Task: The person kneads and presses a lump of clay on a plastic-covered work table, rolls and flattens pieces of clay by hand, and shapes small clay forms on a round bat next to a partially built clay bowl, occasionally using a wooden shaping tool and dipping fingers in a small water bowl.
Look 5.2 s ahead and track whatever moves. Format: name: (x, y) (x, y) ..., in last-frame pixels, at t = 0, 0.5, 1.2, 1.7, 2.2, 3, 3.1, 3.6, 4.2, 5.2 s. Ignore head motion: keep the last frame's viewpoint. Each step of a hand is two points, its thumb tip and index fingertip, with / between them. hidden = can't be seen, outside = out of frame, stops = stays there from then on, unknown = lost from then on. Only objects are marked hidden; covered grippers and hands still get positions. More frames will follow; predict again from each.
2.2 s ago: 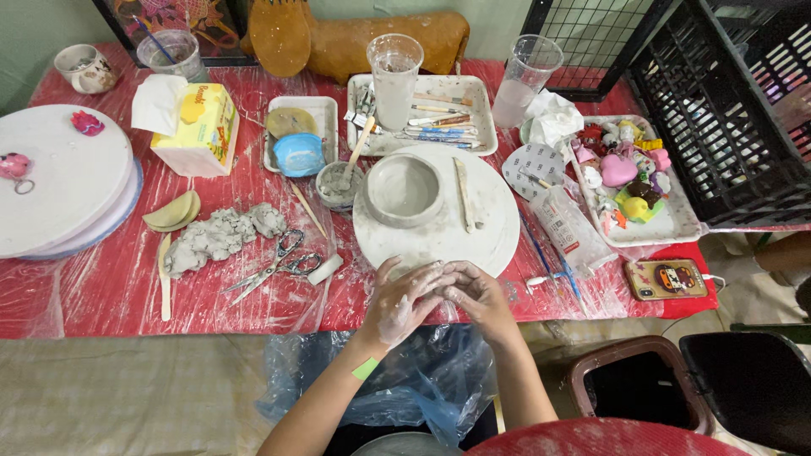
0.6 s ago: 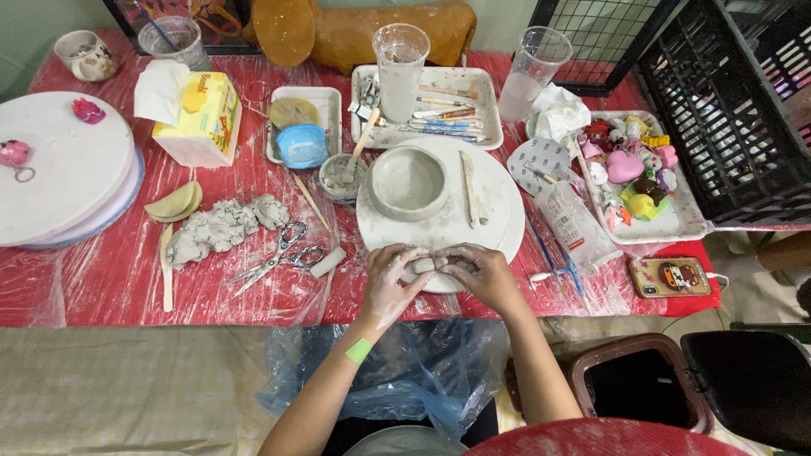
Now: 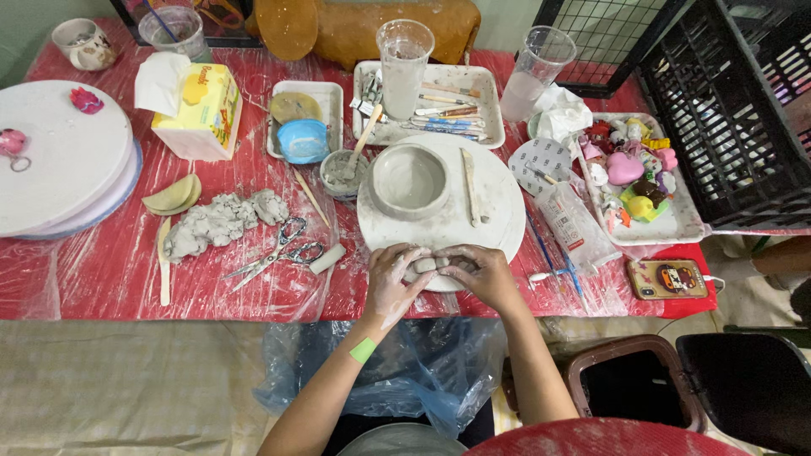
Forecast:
left hand: (431, 273)/(426, 251) (432, 276)/(427, 252) (435, 271)/(427, 247) (437, 270)/(433, 238) (435, 269)/(425, 234) (437, 268)/(421, 232) (437, 267)/(420, 231) (429, 270)/(426, 242) (426, 276)/(426, 251) (436, 271)/(425, 252)
right hand: (444, 271)/(441, 249) (447, 268)/(446, 252) (449, 266)/(448, 248) (448, 279)/(458, 245) (452, 270)/(450, 248) (439, 259)/(443, 253) (446, 255)/(445, 246) (445, 274)/(442, 251) (441, 277)/(442, 256) (447, 265)/(450, 241)

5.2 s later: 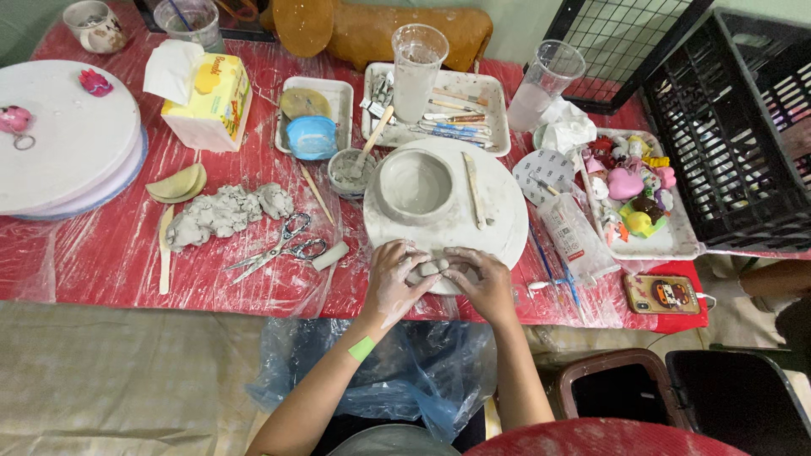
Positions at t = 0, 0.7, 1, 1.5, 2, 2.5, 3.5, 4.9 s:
oblong gray clay piece: (428, 269) (426, 264) (425, 262) (421, 264) (421, 270) (334, 274) (292, 300) (415, 326)
small gray clay ball: (444, 265) (442, 258) (443, 256) (441, 260) (456, 262) (465, 249) stops
blue-handled sculpting tool: (570, 285) (570, 285) (570, 285) (570, 285) (570, 285) (570, 285) (569, 289) (508, 329)
left hand: (436, 277)/(427, 258) (448, 284)/(430, 267) (448, 284)/(430, 267) (445, 284)/(419, 248) (426, 283)/(416, 252) (343, 284)/(340, 263) (303, 303)/(294, 285) (423, 340)/(418, 310)
right hand: (447, 273)/(452, 248) (444, 262)/(448, 247) (448, 258)/(443, 248) (448, 264)/(445, 250) (453, 262)/(450, 255) (461, 247)/(461, 231) (570, 301)/(575, 289) (477, 324)/(478, 321)

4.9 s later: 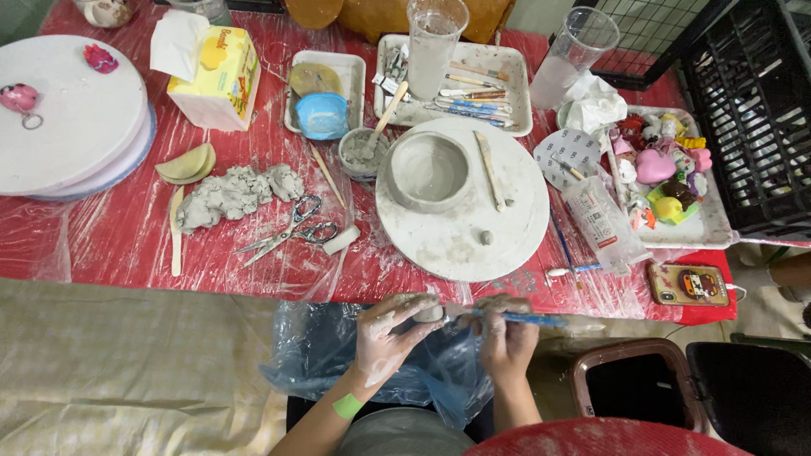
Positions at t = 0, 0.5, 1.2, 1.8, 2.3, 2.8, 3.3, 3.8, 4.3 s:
oblong gray clay piece: (428, 313) (428, 313) (422, 311) (420, 308) (418, 294) (434, 249) (443, 253) stops
small gray clay ball: (485, 237) (485, 237) (485, 237) (485, 237) (485, 237) (487, 244) (439, 279) (447, 303) (449, 306)
blue-handled sculpting tool: (526, 318) (522, 308) (507, 360) (508, 363) (584, 240) (495, 234) (515, 262) (538, 309) (542, 293)
left hand: (437, 326)/(432, 296) (436, 328)/(432, 298) (431, 322)/(424, 292) (432, 321)/(423, 291) (427, 308)/(420, 278) (450, 270)/(445, 241) (442, 293)/(444, 270) (439, 312)/(450, 289) (445, 315)/(458, 296)
right hand: (493, 311)/(493, 308) (494, 302)/(492, 303) (476, 335)/(484, 331) (475, 336)/(481, 331) (559, 244)/(557, 260) (478, 247)/(488, 229) (496, 275)/(481, 276) (499, 306)/(495, 305) (499, 295)/(493, 299)

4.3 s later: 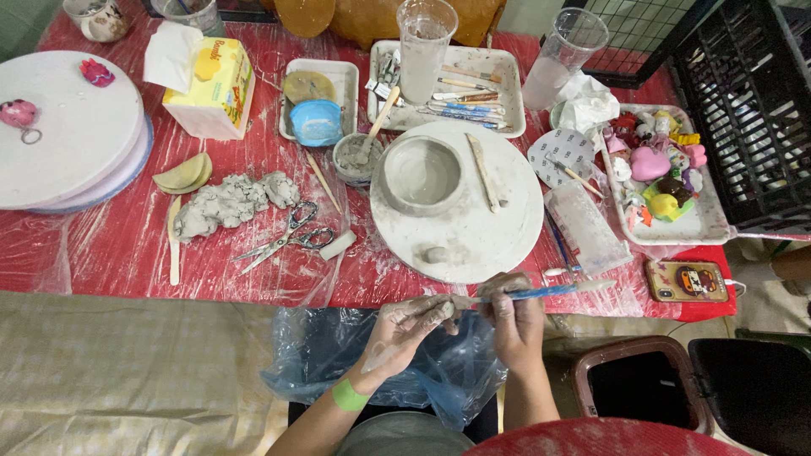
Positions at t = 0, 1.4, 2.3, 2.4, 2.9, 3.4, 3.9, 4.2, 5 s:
small gray clay ball: (446, 308) (413, 300) (392, 277) (391, 275) (380, 257) (372, 266) (405, 279) (418, 262) (413, 263)
blue-handled sculpting tool: (539, 293) (526, 217) stops
thin dark blue paintbrush: (558, 239) (552, 236) (478, 16) (440, 41) (475, 18) (449, 244) (524, 256) (493, 293) (554, 282)
left hand: (443, 317)/(456, 298) (412, 315)/(407, 290) (399, 299)/(392, 278) (396, 298)/(390, 276) (382, 274)/(383, 254) (380, 274)/(382, 252) (406, 285)/(410, 268) (415, 269)/(416, 254) (408, 272)/(407, 255)
right hand: (497, 295)/(491, 299) (562, 252)/(564, 243) (486, 19)/(494, 13) (447, 47)/(453, 41) (494, 16)/(500, 16) (497, 230)/(484, 235) (560, 266)/(549, 266) (509, 309)/(506, 315) (550, 284)/(555, 283)

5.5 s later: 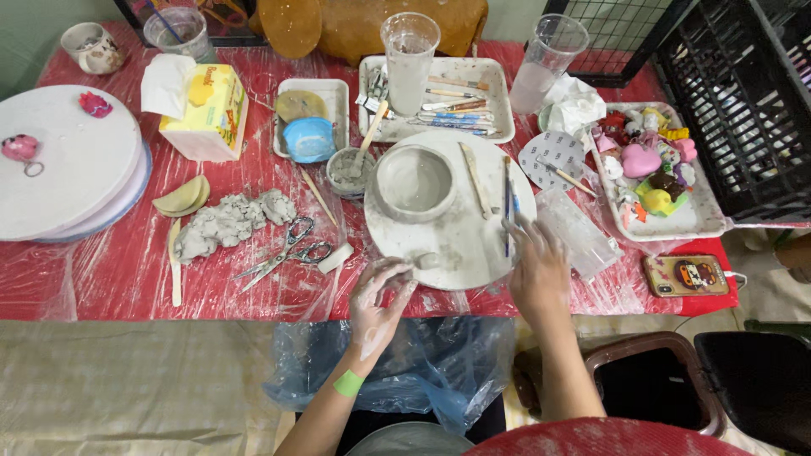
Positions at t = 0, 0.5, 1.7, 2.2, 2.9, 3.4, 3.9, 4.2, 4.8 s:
small gray clay ball: (414, 274) hidden (444, 258) (445, 258) (441, 254) (447, 253) (446, 254) stops
left hand: (415, 286)/(409, 267) (435, 288)/(429, 255) (428, 275)/(428, 255) (431, 275)/(429, 253) (432, 273)/(428, 251) (438, 272)/(433, 252) (435, 271)/(431, 253) (430, 269)/(426, 248) (420, 266)/(417, 239)
right hand: (514, 259)/(505, 230) (457, 284)/(452, 271) (453, 265)/(449, 246) (450, 265)/(451, 245) (445, 289)/(470, 245) (449, 262)/(459, 233) (449, 254)/(446, 244) (451, 267)/(443, 244) (450, 266)/(443, 235)

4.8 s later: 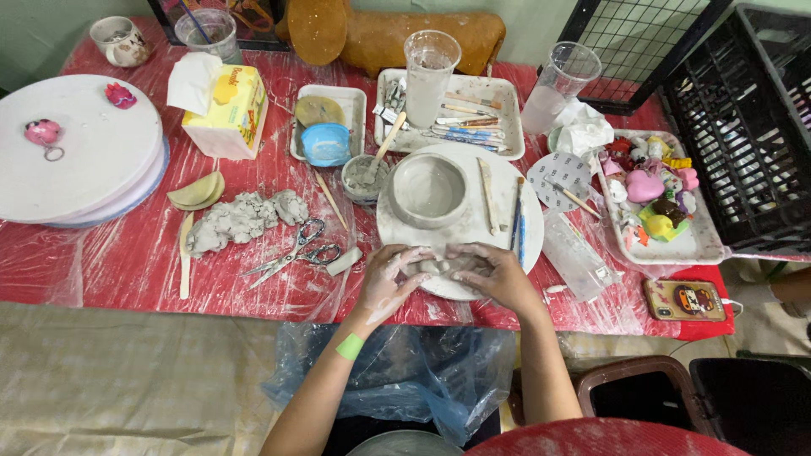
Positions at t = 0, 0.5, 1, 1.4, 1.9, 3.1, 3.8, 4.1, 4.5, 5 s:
oblong gray clay piece: (430, 266) (425, 267) (418, 261) (421, 262) (431, 282) (434, 280) (436, 280) (434, 277) (435, 277) (447, 293)
small gray clay ball: (445, 266) (436, 268) (428, 264) hidden hidden (447, 269) (448, 271) (447, 271) (453, 277) (460, 285)
left hand: (424, 276)/(423, 250) (434, 286)/(432, 256) (432, 270)/(425, 253) (429, 271)/(429, 250) (435, 296)/(436, 271) (443, 286)/(430, 274) (447, 285)/(435, 269) (443, 286)/(431, 268) (445, 293)/(433, 266) (452, 306)/(437, 274)
right hand: (454, 278)/(449, 248) (445, 279)/(442, 248) (443, 269)/(448, 234) (455, 263)/(454, 233) (486, 255)/(487, 244) (448, 278)/(448, 259) (452, 277)/(448, 263) (454, 275)/(449, 262) (462, 280)/(454, 250) (464, 295)/(480, 266)

